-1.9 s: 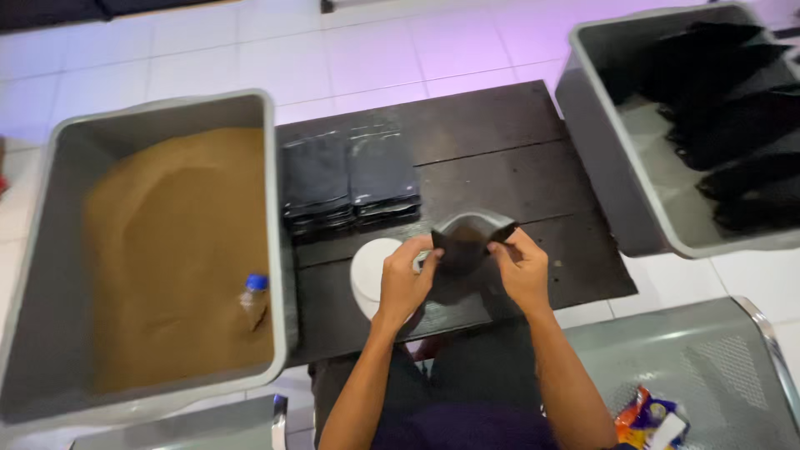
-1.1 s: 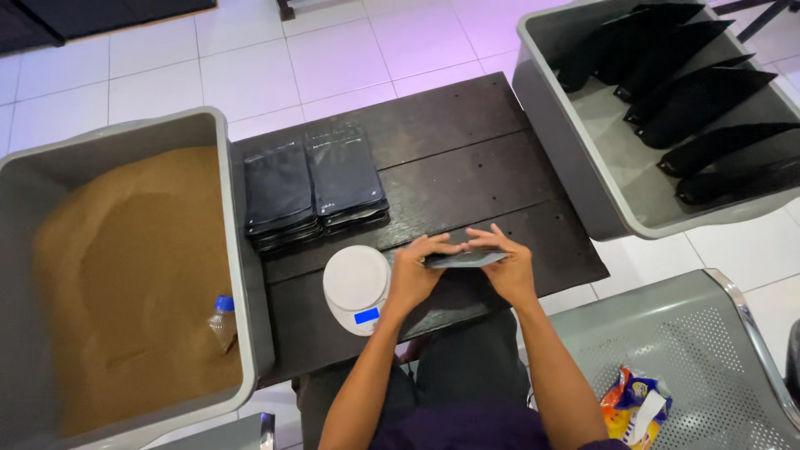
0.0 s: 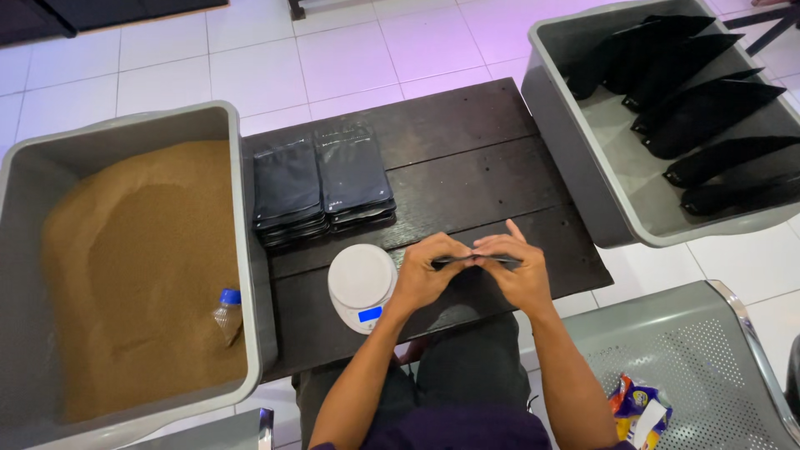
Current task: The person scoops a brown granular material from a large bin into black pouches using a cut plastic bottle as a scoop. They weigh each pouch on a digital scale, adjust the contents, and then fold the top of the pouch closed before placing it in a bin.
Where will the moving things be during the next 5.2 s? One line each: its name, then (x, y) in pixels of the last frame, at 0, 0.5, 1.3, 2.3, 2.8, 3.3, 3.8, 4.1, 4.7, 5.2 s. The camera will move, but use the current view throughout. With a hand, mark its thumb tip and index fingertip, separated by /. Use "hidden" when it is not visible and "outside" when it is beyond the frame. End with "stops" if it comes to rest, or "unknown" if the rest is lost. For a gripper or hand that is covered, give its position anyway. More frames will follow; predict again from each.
black pouch: (472, 265) (475, 263) (480, 262) (677, 93) (626, 74) (629, 73) (597, 82) stops
black pouch: (352, 167) (352, 167) (352, 167) (352, 167) (352, 167) (352, 167) (352, 167) (352, 167) (329, 172) (409, 238)
left hand: (476, 261)/(471, 257) (466, 262)/(474, 253) (473, 259)/(484, 253) (655, 92)/(670, 74) (612, 83)/(604, 86) (633, 78)/(624, 57) (433, 200)/(434, 186) (356, 269)/(363, 259) (347, 274)/(353, 261) (336, 249)/(340, 241)
right hand: (472, 258)/(476, 257) (486, 259)/(480, 254) (494, 253)/(486, 248) (660, 114)/(699, 80) (604, 112)/(634, 82) (588, 144)/(584, 128) (446, 197)/(439, 188) (348, 210)/(339, 188) (368, 188)/(364, 190) (476, 226)/(464, 235)

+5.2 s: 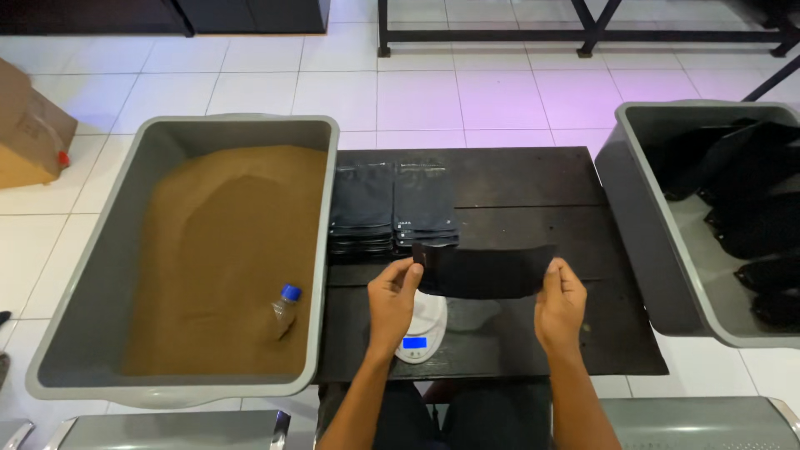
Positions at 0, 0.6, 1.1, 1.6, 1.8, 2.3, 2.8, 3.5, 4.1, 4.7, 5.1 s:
black pouch: (484, 271) (429, 256) (434, 266) (437, 281) (426, 268) (436, 256) (474, 262) (481, 268) (499, 278) (499, 278) (501, 260)
left hand: (418, 265)/(422, 258) (470, 296)/(463, 293) (472, 302)/(464, 303) (463, 306)/(457, 294) (464, 297)/(457, 259) (489, 285)/(501, 250) (419, 262)/(393, 244) (418, 259)/(409, 259) (428, 281)/(419, 285) (428, 291)/(420, 288) (428, 280)/(427, 265)
right hand: (552, 274)/(538, 280) (456, 313)/(468, 288) (478, 303)/(469, 293) (503, 281)/(503, 284) (491, 284)/(483, 288) (480, 302)/(482, 281) (499, 299)/(516, 276) (524, 299)/(529, 291) (549, 316)/(545, 309) (544, 325)/(539, 312) (547, 308)/(542, 300)

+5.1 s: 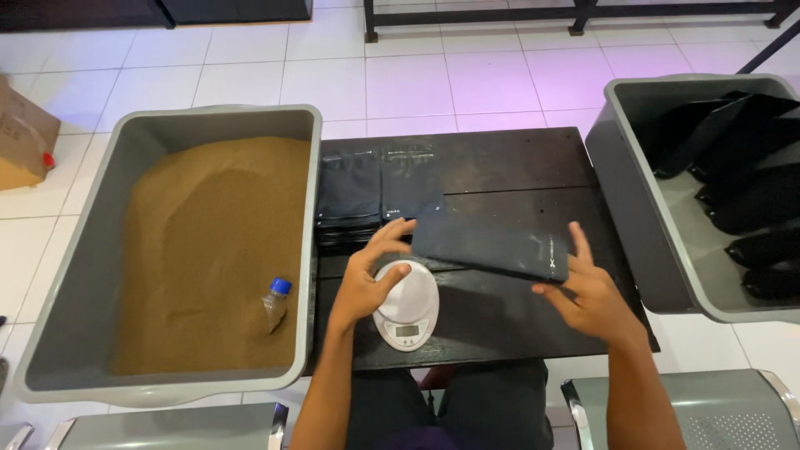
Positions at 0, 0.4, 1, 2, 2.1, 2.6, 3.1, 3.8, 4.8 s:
black pouch: (490, 244) (477, 277) (454, 271) (142, 300) (134, 297) (138, 297) (184, 277) (191, 278) (174, 279)
cut plastic bottle scoop with blue cap: (275, 304) (275, 304) (275, 304) (284, 301) (287, 301) (263, 305) (225, 203) (180, 209) (279, 265)
left hand: (414, 267)/(413, 251) (474, 340)/(481, 241) (469, 321)/(447, 225) (193, 301)/(122, 277) (177, 290)/(109, 273) (181, 292)/(101, 277) (225, 301)/(140, 259) (230, 298)/(146, 259) (213, 293)/(135, 264)
right hand: (535, 289)/(531, 282) (515, 301)/(525, 309) (465, 315)/(486, 234) (304, 293)/(291, 281) (303, 293)/(288, 280) (280, 304)/(283, 287) (276, 198)/(263, 176) (230, 178)/(215, 185) (303, 259)/(280, 249)

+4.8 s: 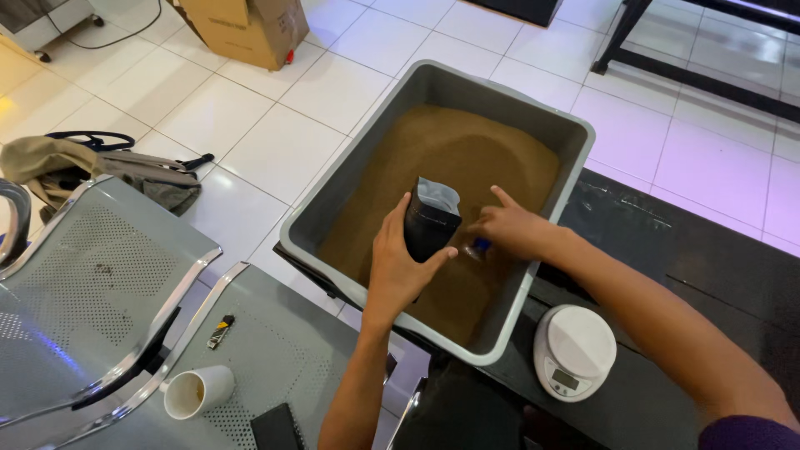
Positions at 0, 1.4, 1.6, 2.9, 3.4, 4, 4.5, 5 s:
black pouch: (430, 224) (454, 240) (451, 236) (442, 227) (439, 228) (433, 223) (439, 223) (439, 228)
cut plastic bottle scoop with blue cap: (476, 250) (501, 202) (487, 203) (524, 183) (495, 174) (467, 272) (520, 175) (476, 184)
left hand: (457, 254)/(405, 194) (469, 281)/(442, 203) (467, 275)/(436, 200) (464, 263)/(422, 196) (462, 260)/(421, 196) (460, 253)/(411, 191) (463, 259)/(417, 193) (461, 263)/(424, 193)
right hand: (492, 255)/(476, 234) (523, 208)/(510, 174) (517, 197)/(497, 193) (541, 198)/(538, 162) (528, 169)/(505, 165) (467, 288)/(473, 258) (540, 188)/(535, 156) (520, 181)/(495, 170)

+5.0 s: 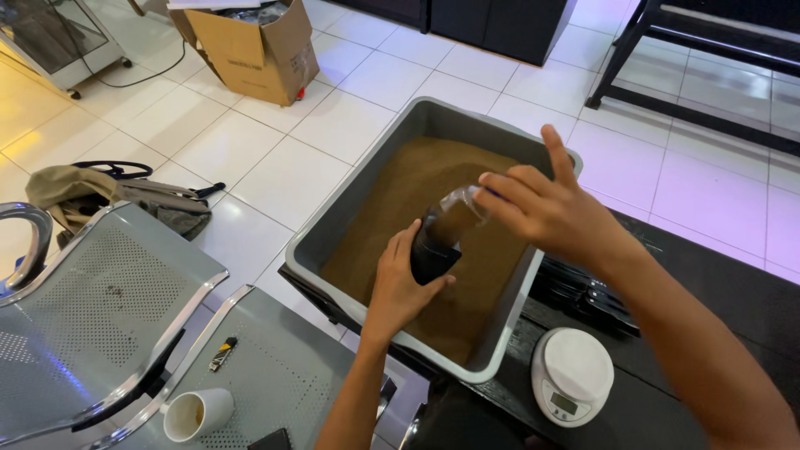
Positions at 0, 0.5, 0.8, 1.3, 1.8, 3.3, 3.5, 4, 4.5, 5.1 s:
cut plastic bottle scoop with blue cap: (462, 207) (487, 208) (439, 300) (486, 222) (475, 201) (502, 191) (492, 190) (479, 180) (452, 286) (498, 199)
left hand: (453, 282)/(418, 217) (450, 274)/(406, 215) (445, 264)/(397, 210) (449, 273)/(406, 214) (453, 280)/(415, 217) (449, 272)/(412, 217) (452, 274)/(417, 218) (452, 278)/(418, 220) (449, 271)/(407, 213) (451, 272)/(415, 217)
right hand: (505, 205)/(481, 195) (513, 205)/(498, 200) (457, 294)/(452, 290) (501, 232)/(495, 209) (504, 205)/(490, 182) (531, 202)/(518, 176) (523, 200)/(508, 173) (518, 169)/(495, 172) (452, 288)/(455, 273) (524, 210)/(511, 183)

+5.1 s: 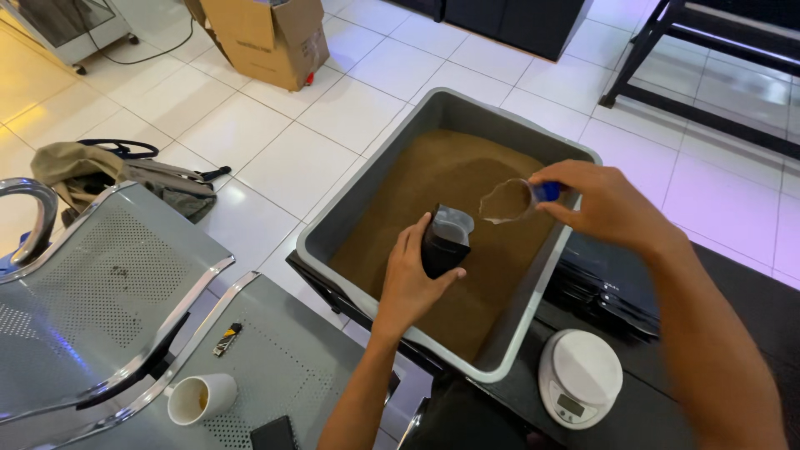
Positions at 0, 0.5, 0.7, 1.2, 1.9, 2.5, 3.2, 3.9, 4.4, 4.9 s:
cut plastic bottle scoop with blue cap: (515, 199) (492, 193) (511, 179) (512, 183) (515, 189) (500, 191) (480, 301) (499, 192) (500, 212) (456, 290)
left hand: (463, 271)/(428, 213) (464, 276)/(431, 217) (463, 273)/(429, 214) (464, 269)/(423, 209) (464, 274)/(431, 215) (466, 279)/(430, 214) (464, 270)/(422, 211) (465, 276)/(428, 214) (464, 274)/(426, 213) (476, 256)/(424, 202)
right hand: (542, 212)/(530, 184) (534, 185)/(511, 182) (556, 176)/(529, 168) (471, 278)/(472, 264) (548, 204)/(536, 170) (543, 195)/(519, 183) (481, 314)/(477, 296) (527, 202)/(517, 174) (528, 214)/(514, 196) (450, 277)/(461, 250)

